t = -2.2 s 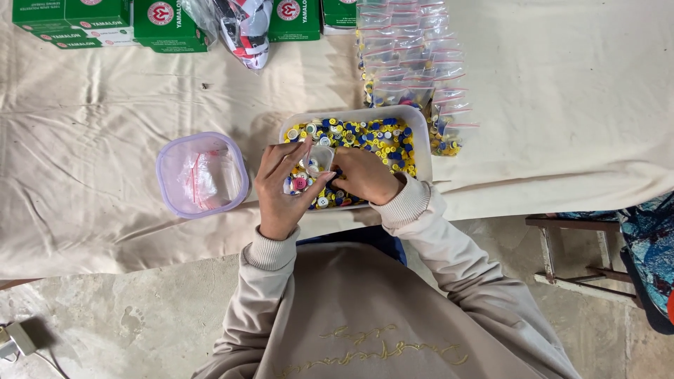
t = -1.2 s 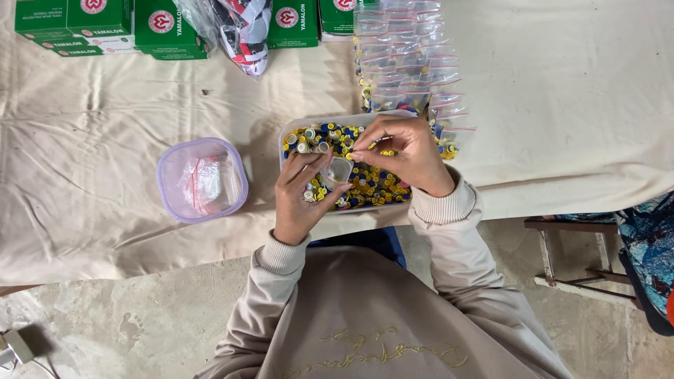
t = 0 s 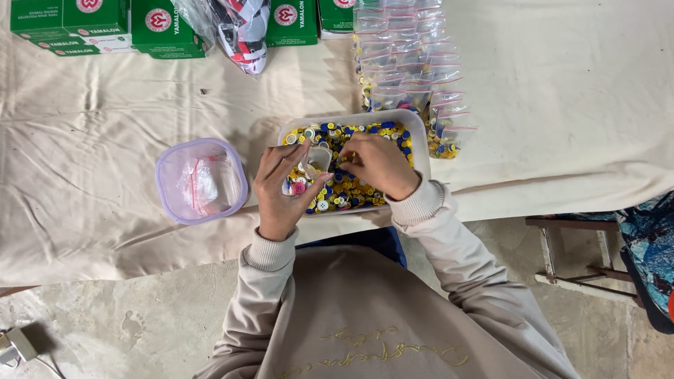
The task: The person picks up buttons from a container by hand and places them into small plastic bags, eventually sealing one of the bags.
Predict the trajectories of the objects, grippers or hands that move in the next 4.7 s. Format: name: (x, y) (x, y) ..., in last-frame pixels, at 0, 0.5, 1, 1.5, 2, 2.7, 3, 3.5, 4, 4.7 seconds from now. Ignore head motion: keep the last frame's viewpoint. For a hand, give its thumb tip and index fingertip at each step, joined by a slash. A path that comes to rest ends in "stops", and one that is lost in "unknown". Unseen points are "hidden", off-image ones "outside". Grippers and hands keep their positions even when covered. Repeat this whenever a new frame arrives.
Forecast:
small clear zip bag: (317, 162) (315, 161) (328, 168) (331, 171) (321, 166) (313, 162) (314, 165) (337, 172) (336, 171) (306, 161)
white button: hidden hidden (349, 152) (334, 161) (320, 172) (313, 168) (314, 171) hidden hidden hidden
left hand: (327, 172)/(307, 143) (325, 172)/(305, 143) (340, 177)/(322, 149) (345, 180)/(328, 150) (331, 174)/(312, 146) (323, 171)/(303, 143) (324, 174)/(304, 147) (350, 179)/(335, 152) (347, 179)/(332, 150) (319, 170)/(298, 141)
right hand: (343, 165)/(343, 158) (337, 179)/(340, 174) (348, 160)/(344, 147) (337, 166)/(335, 157) (340, 159)/(335, 153) (325, 182)/(325, 178) (339, 168)/(338, 164) (345, 160)/(342, 150) (342, 157)/(344, 147) (330, 180)/(326, 165)

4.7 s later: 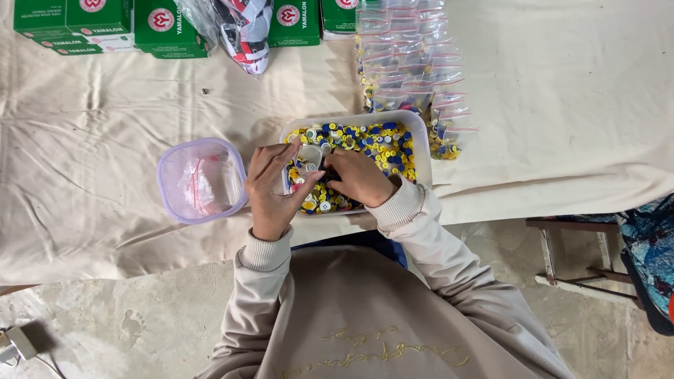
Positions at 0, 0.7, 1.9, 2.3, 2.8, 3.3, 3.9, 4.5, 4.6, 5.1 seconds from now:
small clear zip bag: (307, 161) (320, 167) (312, 162) (311, 162) (318, 165) (337, 172) stops
pinch of yellow and white buttons: hidden hidden hidden hidden (346, 138) (350, 167) (355, 170) (351, 169) (350, 167) (343, 166)
left hand: (320, 170)/(299, 141) (331, 177)/(312, 149) (322, 171)/(303, 143) (319, 171)/(302, 143) (327, 174)/(309, 146) (348, 178)/(332, 152) stops
right hand: (330, 180)/(327, 165) (346, 157)/(344, 152) (344, 142)/(342, 130) (340, 139)/(336, 128) (345, 145)/(344, 137) (355, 174)/(346, 162) (353, 178)/(343, 161) (352, 166)/(347, 163) (350, 164)/(346, 162) (345, 162)/(340, 160)

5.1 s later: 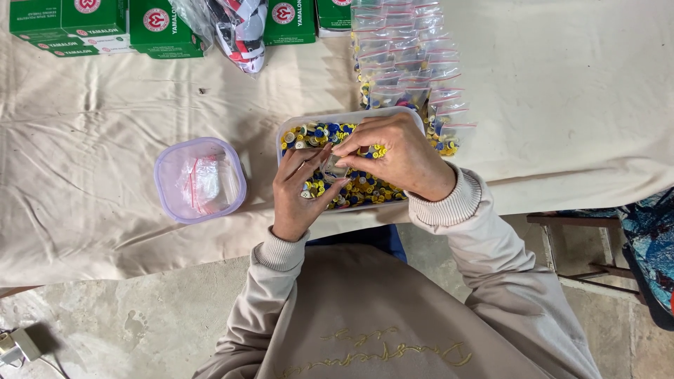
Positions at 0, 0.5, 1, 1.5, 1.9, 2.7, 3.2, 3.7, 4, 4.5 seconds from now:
small clear zip bag: (334, 169) (311, 161) (310, 160) (323, 164) (326, 166) (316, 162) (314, 162) (315, 162) (316, 163) (326, 167)
large cream button: hidden hidden hidden (340, 150) (332, 163) (313, 164) (310, 164) (312, 164) (313, 165) (325, 169)
left hand: (346, 175)/(330, 147) (321, 170)/(302, 141) (322, 171)/(302, 143) (336, 172)/(318, 145) (338, 174)/(321, 145) (328, 171)/(308, 142) (326, 171)/(305, 143) (326, 171)/(307, 143) (328, 172)/(308, 143) (339, 173)/(322, 147)
right hand: (339, 159)/(335, 156) (335, 156)/(335, 146) (333, 159)/(337, 160) (340, 156)/(336, 141) (337, 160)/(330, 154) (338, 151)/(335, 145) (343, 165)/(337, 164) (334, 180)/(335, 172) (338, 174)/(337, 171) (339, 158)/(335, 149)

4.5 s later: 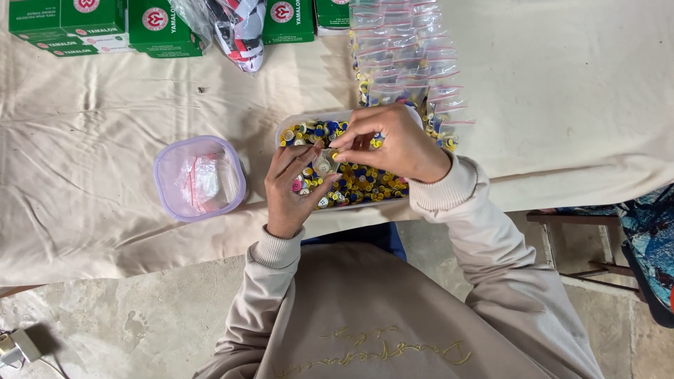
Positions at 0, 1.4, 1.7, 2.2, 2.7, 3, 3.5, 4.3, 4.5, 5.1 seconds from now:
small clear zip bag: (324, 164) (329, 157) (343, 137) (339, 77) (336, 42) (338, 20) stops
small clear zip bag: hidden hidden hidden hidden hidden hidden hidden hidden (174, 179) (329, 193)
left hand: (338, 170)/(321, 145) (345, 148)/(325, 112) (362, 152)/(364, 142) (346, 76)/(351, 91) (308, 43)/(314, 36) (324, 54)/(323, 32) (310, 42)/(309, 25) (187, 183)/(180, 186) (174, 172)/(177, 165) (337, 186)/(320, 163)
right hand: (337, 155)/(334, 147) (340, 155)/(341, 153) (347, 122)/(350, 119) (343, 70)/(337, 35) (343, 25)/(340, 26) (349, 2)/(349, 7) (335, 1)/outside (368, 194)/(365, 185) (358, 198)/(355, 190) (328, 209)/(341, 179)

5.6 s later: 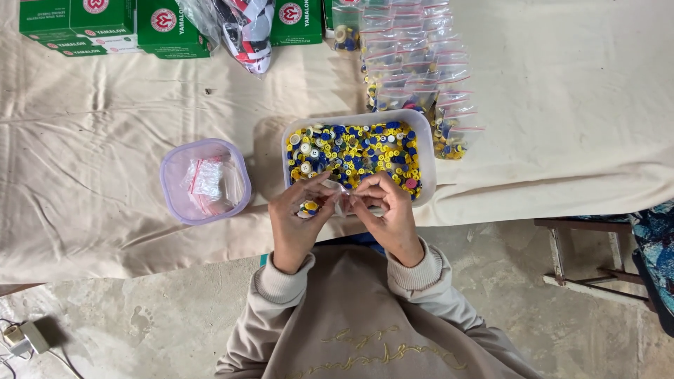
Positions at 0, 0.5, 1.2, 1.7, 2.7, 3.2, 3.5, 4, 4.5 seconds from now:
small clear zip bag: (339, 194) (333, 174) (338, 188) (337, 187) (305, 173) (334, 176) (334, 176) (320, 171) (300, 167)
pinch of white buttons: hidden hidden hidden hidden (328, 179) (347, 178) (347, 180) hidden hidden
left hand: (338, 194)/(330, 172) (329, 195)/(336, 179) (309, 192)/(302, 182) (348, 188)/(343, 175) (324, 184)/(293, 151) (345, 187)/(325, 158) (344, 187)/(325, 159) (334, 182)/(311, 152) (315, 173)/(287, 148)
right hand: (353, 200)/(357, 191) (355, 187)/(343, 191) (360, 190)/(367, 194) (344, 185)/(348, 182) (325, 183)/(324, 175) (347, 175)/(341, 165) (345, 175)/(340, 158) (346, 150)/(346, 140) (315, 186)/(318, 184)

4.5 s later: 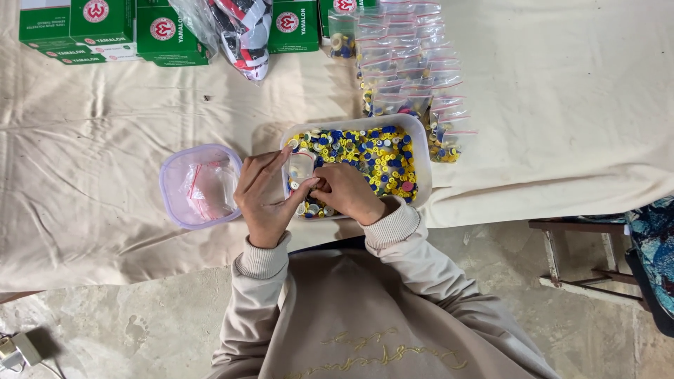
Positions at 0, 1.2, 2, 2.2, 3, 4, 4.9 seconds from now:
small clear zip bag: (300, 168) (331, 178) (331, 177) (327, 176) (305, 168) (327, 178) (303, 168)
left hand: (315, 175)/(288, 150) (343, 186)/(326, 162) (344, 185)/(327, 159) (342, 186)/(323, 159) (318, 178)/(294, 153) (340, 185)/(323, 158) (317, 177)/(293, 153)
right hand: (314, 189)/(316, 187) (343, 173)/(343, 160) (338, 172)/(340, 167) (340, 164)/(337, 147) (329, 184)/(329, 176) (330, 171)/(333, 164) (330, 183)/(328, 177)

